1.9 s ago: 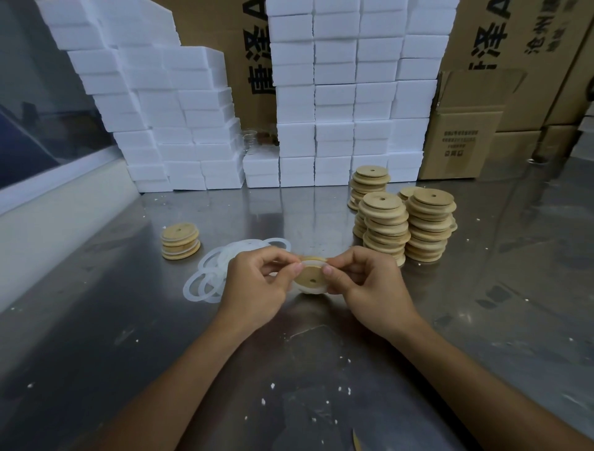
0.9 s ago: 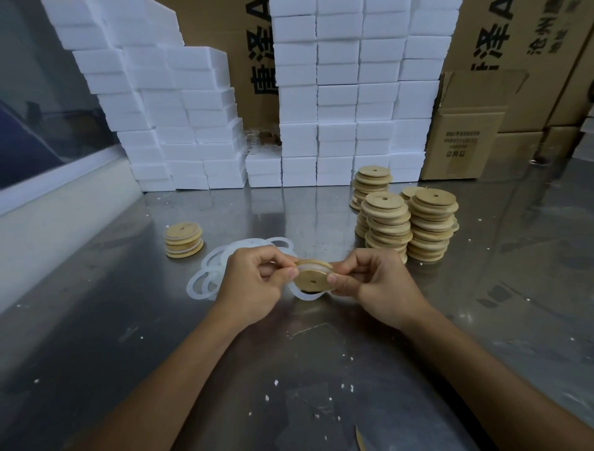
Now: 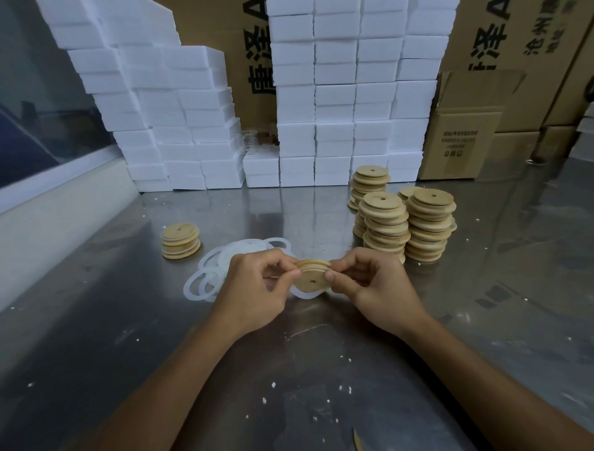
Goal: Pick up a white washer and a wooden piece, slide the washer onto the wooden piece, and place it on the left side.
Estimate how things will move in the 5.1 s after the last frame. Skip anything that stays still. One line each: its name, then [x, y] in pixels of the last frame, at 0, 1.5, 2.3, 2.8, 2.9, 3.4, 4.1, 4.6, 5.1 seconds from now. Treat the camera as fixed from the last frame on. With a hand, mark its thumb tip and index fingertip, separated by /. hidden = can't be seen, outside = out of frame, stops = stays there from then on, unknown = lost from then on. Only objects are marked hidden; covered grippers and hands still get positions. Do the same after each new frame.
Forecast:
round wooden lid with center hole: [312, 276] [309, 273] [286, 265] [297, 270] stops
white silicone washer: [309, 282] [308, 278] [286, 269] [296, 275] stops
left hand: [295, 272]/[293, 274] [295, 267]/[295, 267] [272, 260]/[271, 255] [285, 266]/[285, 261] [284, 266]/[284, 260] [294, 264]/[296, 262] [290, 268]/[292, 263] [287, 264]/[286, 261] [291, 264]/[292, 262]
right hand: [328, 277]/[330, 273] [323, 272]/[325, 270] [302, 265]/[302, 262] [316, 273]/[319, 274] [316, 273]/[319, 273] [309, 264]/[308, 260] [313, 269]/[310, 265] [312, 264]/[313, 263] [309, 265]/[309, 260]

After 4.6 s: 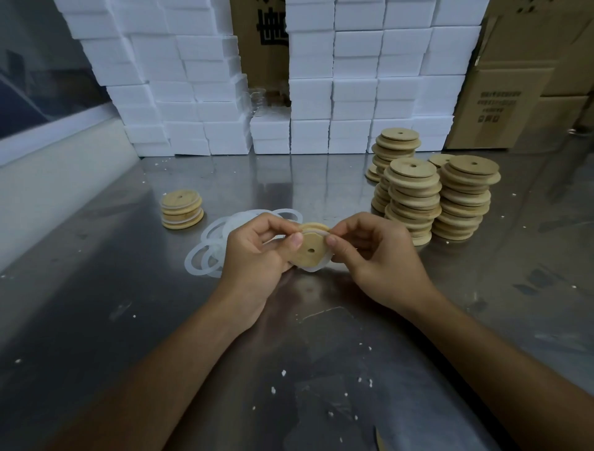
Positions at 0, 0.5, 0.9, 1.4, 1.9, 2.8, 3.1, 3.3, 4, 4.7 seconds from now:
round wooden lid with center hole: [311, 246] [311, 248] [314, 253] [315, 248] [305, 250] [314, 251] [316, 250] [318, 248] [323, 245] [282, 203]
white silicone washer: [311, 251] [311, 251] [314, 255] [315, 251] [305, 251] [314, 252] [316, 252] [318, 250] [323, 247] [282, 203]
left hand: [300, 238]/[299, 235] [305, 238]/[306, 236] [305, 241]/[308, 236] [307, 243]/[308, 234] [305, 230]/[310, 228] [302, 239]/[302, 234] [299, 238]/[302, 236] [299, 237]/[299, 238] [301, 244]/[302, 247] [256, 215]/[262, 220]
right hand: [328, 239]/[330, 238] [325, 240]/[325, 234] [332, 237]/[331, 240] [338, 235]/[335, 240] [324, 240]/[321, 237] [330, 233]/[330, 236] [330, 235]/[330, 237] [330, 234]/[328, 233] [333, 232]/[334, 231] [334, 227]/[340, 217]

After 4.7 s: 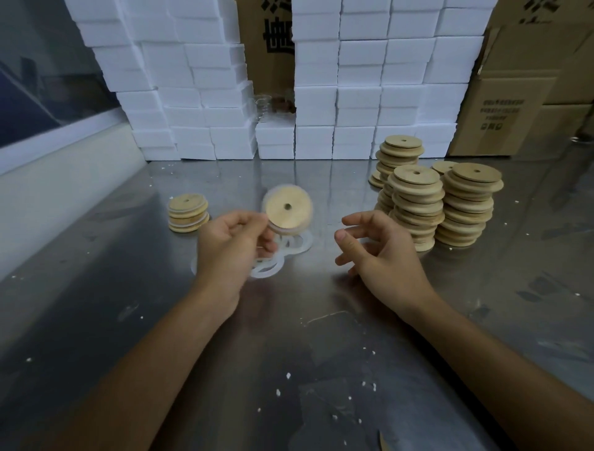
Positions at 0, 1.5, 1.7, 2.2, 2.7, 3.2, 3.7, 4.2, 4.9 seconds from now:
round wooden lid with center hole: [288, 208] [189, 195] stops
white silicone washer: [288, 208] [189, 195] stops
round wooden lid with center hole: [417, 176] [419, 175] [419, 174] [344, 204] [341, 241] [332, 251] [312, 249] stops
white silicone washer: hidden hidden hidden hidden [304, 237] [305, 252] [312, 248] stops
left hand: [261, 219]/[267, 225] [277, 242]/[271, 238] [291, 254]/[280, 241] [276, 242]/[275, 251] [288, 217]/[296, 226] [302, 227]/[318, 230] [301, 229]/[310, 229] [309, 233]/[307, 233] [299, 236]/[300, 239]
right hand: [338, 232]/[344, 222] [393, 202]/[409, 172] [396, 217]/[405, 171] [346, 212]/[345, 191] [350, 220]/[331, 231] [326, 235]/[326, 244] [330, 238]/[335, 251] [326, 233]/[326, 237] [329, 235]/[330, 236]

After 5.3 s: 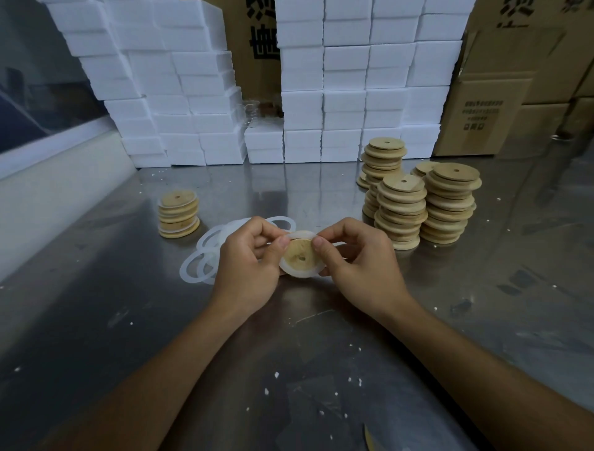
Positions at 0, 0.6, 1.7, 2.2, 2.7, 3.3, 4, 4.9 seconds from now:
left hand: [285, 237]/[285, 240] [287, 240]/[288, 237] [279, 249]/[275, 249] [290, 247]/[283, 244] [299, 245]/[296, 245] [290, 248]/[286, 246] [284, 246]/[281, 247] [288, 244]/[289, 242]
right hand: [315, 239]/[316, 244] [316, 246]/[317, 244] [319, 249]/[324, 248] [320, 246]/[320, 243] [309, 247]/[308, 243] [311, 251]/[314, 245] [315, 248]/[320, 250] [318, 254]/[319, 252]

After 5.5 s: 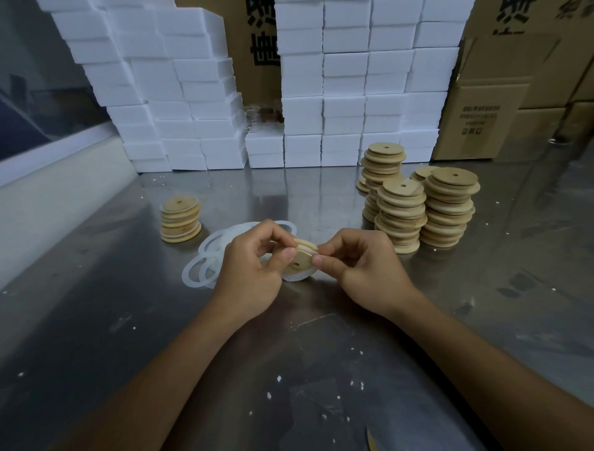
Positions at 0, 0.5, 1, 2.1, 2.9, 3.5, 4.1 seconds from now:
left hand: [290, 248]/[293, 247] [284, 246]/[285, 244] [285, 246]/[287, 244] [286, 247]/[286, 245] [279, 242]/[281, 243] [298, 243]/[296, 243] [296, 246]/[291, 249]
right hand: [314, 258]/[318, 258] [311, 257]/[314, 255] [316, 257]/[319, 258] [311, 256]/[309, 252] [311, 256]/[312, 253] [320, 246]/[315, 244] [326, 247]/[323, 249]

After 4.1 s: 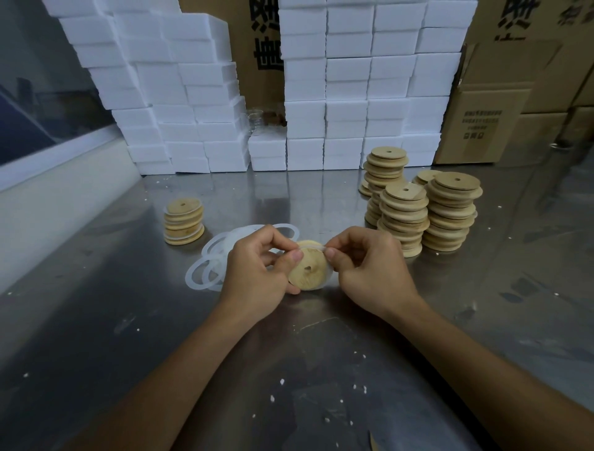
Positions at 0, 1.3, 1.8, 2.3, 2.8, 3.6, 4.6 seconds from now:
round wooden lid with center hole: [307, 265] [302, 259] [300, 261] [297, 261] [307, 261] [308, 258] [191, 198]
white silicone washer: [309, 267] [302, 261] [300, 263] [297, 264] [307, 263] [307, 260] [191, 198]
left hand: [299, 249]/[294, 253] [290, 246]/[286, 250] [301, 248]/[299, 249] [303, 253]/[301, 253] [291, 249]/[291, 251] [284, 255]/[286, 258] [185, 204]/[189, 205]
right hand: [329, 251]/[325, 253] [323, 253]/[319, 249] [316, 254]/[315, 250] [315, 259]/[314, 256] [321, 249]/[320, 249] [317, 255]/[325, 250] [334, 236]/[336, 244]

